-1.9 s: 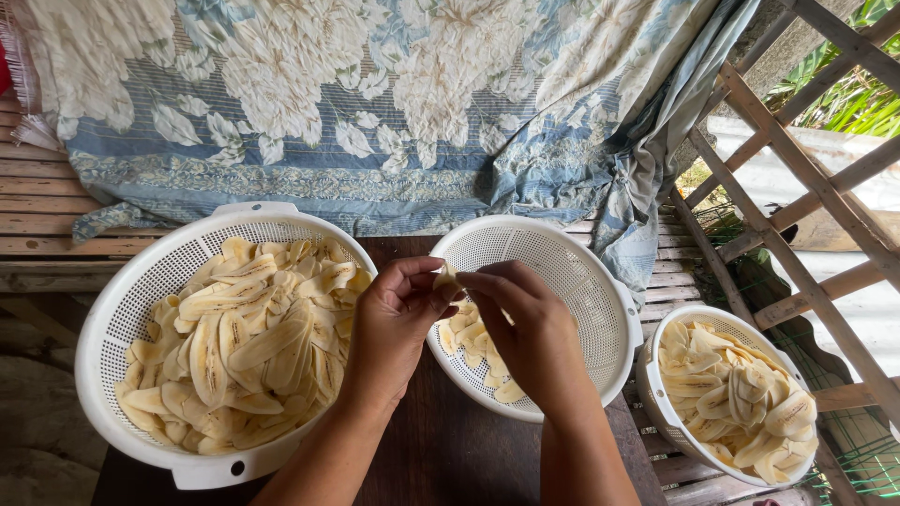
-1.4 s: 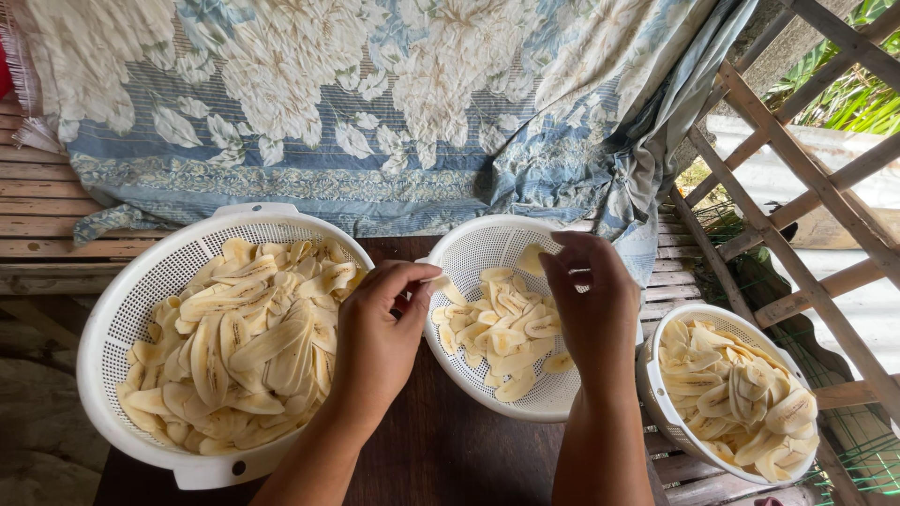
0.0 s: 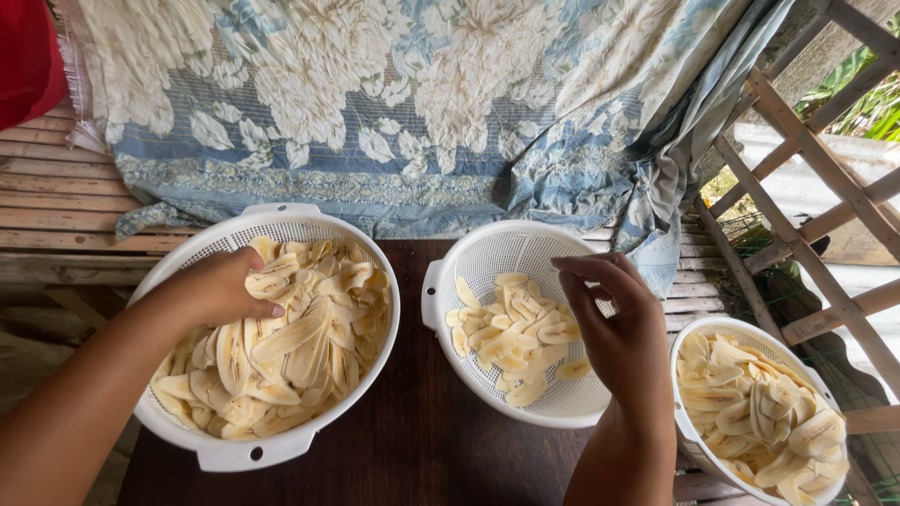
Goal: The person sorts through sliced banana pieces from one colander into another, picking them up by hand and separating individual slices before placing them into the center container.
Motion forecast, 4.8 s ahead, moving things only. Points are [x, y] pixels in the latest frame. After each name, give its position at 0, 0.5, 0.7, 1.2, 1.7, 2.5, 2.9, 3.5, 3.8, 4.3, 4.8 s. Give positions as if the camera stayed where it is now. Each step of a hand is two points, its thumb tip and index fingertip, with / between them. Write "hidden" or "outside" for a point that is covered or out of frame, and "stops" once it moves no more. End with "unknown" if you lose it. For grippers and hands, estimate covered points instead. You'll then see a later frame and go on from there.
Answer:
bunch of banana slices: [274, 282] [277, 287] [252, 283] [407, 255] [477, 283] [425, 265] [430, 269] [449, 262] [456, 266] [460, 274] [473, 298]
pale banana slice: hidden hidden hidden hidden hidden [453, 283] [542, 274] hidden hidden hidden hidden
left hand: [280, 317]/[260, 266] [276, 315]/[265, 253] [244, 279]/[226, 220] [378, 214]/[402, 203] [467, 301]/[443, 237] [441, 293]/[393, 236] [432, 293]/[392, 236] [415, 276]/[457, 265] [424, 273]/[460, 271] [423, 273]/[467, 272] [464, 304]/[472, 264]
right hand: [568, 281]/[558, 263] [559, 284]/[549, 263] [554, 285]/[543, 263] [476, 324]/[475, 286] [535, 272]/[531, 247] [467, 312]/[459, 281] [556, 269]/[549, 242] [455, 318]/[446, 284] [465, 326]/[448, 287] [469, 329]/[453, 291] [531, 272]/[528, 243]

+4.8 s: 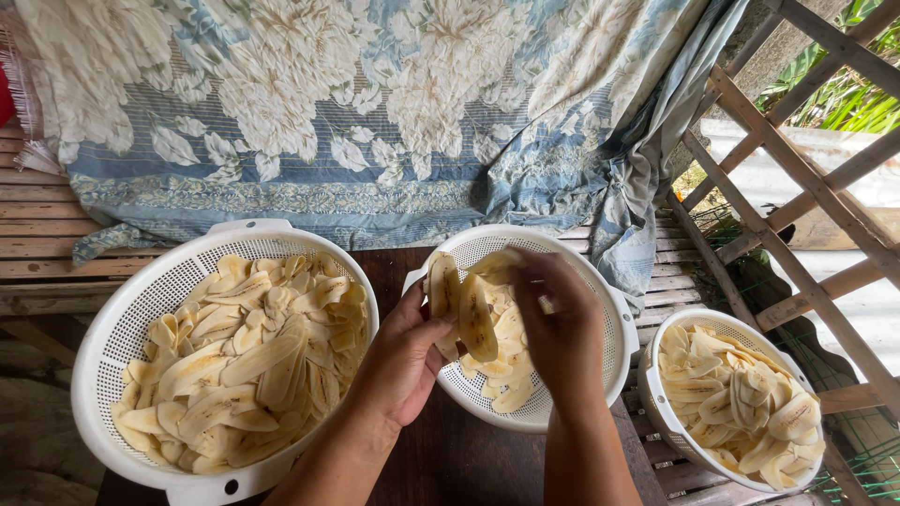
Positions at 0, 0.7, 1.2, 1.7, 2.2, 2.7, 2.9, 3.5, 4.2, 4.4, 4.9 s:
bunch of banana slices: [458, 309] [453, 298] [425, 281] [446, 270] [450, 287] [421, 277] [430, 282] [416, 276] [460, 280] [463, 281] [468, 291]
left hand: [450, 314]/[456, 272] [461, 313]/[463, 280] [415, 288]/[430, 256] [420, 294]/[450, 260] [448, 307]/[451, 267] [431, 295]/[431, 264] [441, 298]/[442, 268] [426, 290]/[426, 261] [456, 310]/[461, 277] [457, 309]/[462, 279] [458, 307]/[470, 284]
right hand: [516, 278]/[512, 249] [486, 301]/[478, 267] [563, 268]/[565, 251] [445, 316]/[456, 272] [476, 307]/[467, 277] [551, 265]/[547, 248] [526, 275]/[521, 254] [535, 282]/[531, 272] [470, 307]/[478, 285] [470, 308]/[479, 285] [474, 309]/[481, 297]

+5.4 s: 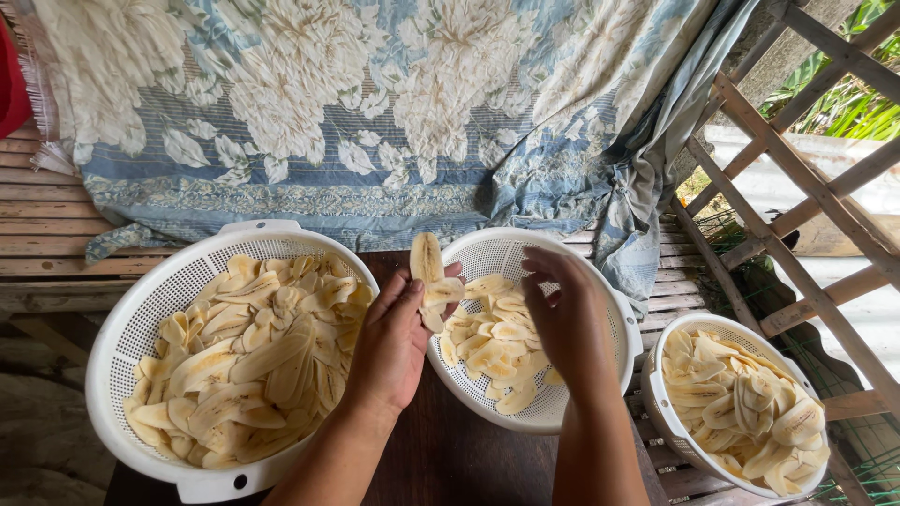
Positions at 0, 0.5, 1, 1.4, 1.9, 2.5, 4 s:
thin banana slice: hidden [450, 300] [467, 288] [449, 282] [453, 286] [458, 285] [478, 290]
left hand: [415, 282]/[440, 260] [419, 285]/[445, 261] [465, 306]/[451, 264] [446, 296]/[433, 259] [459, 308]/[438, 256] [458, 309]/[432, 255] [438, 300]/[430, 257]
right hand: [523, 280]/[523, 253] [475, 310]/[475, 298] [491, 296]/[491, 289] [480, 312]/[463, 290] [479, 311]/[470, 293] [476, 312]/[468, 295] [537, 290]/[534, 289]

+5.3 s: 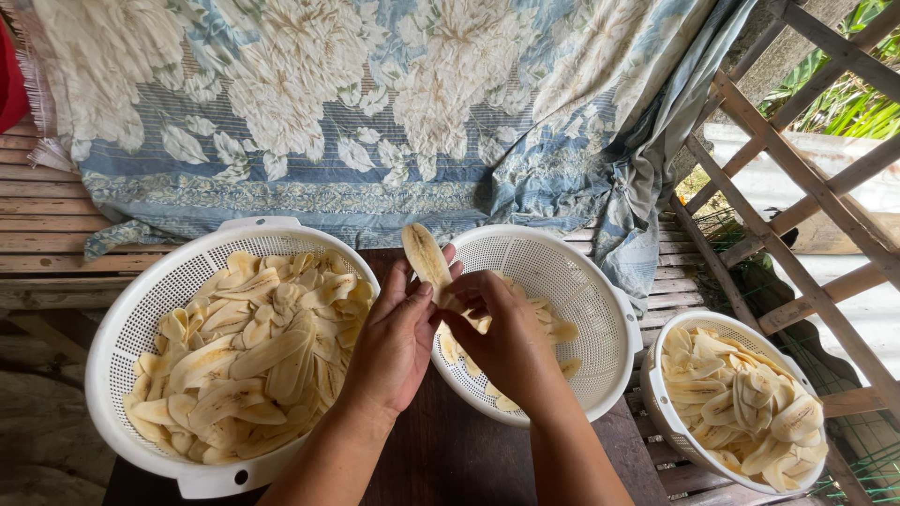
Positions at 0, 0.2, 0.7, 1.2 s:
bunch of banana slices: [426, 260] [407, 249] [465, 279] hidden
left hand: [421, 283]/[429, 244] [410, 275]/[414, 238] [453, 295]/[455, 277] [446, 298]/[445, 273]
right hand: [446, 315]/[453, 292] [466, 305]/[469, 287] [479, 289]/[501, 232] [496, 279]/[506, 239]

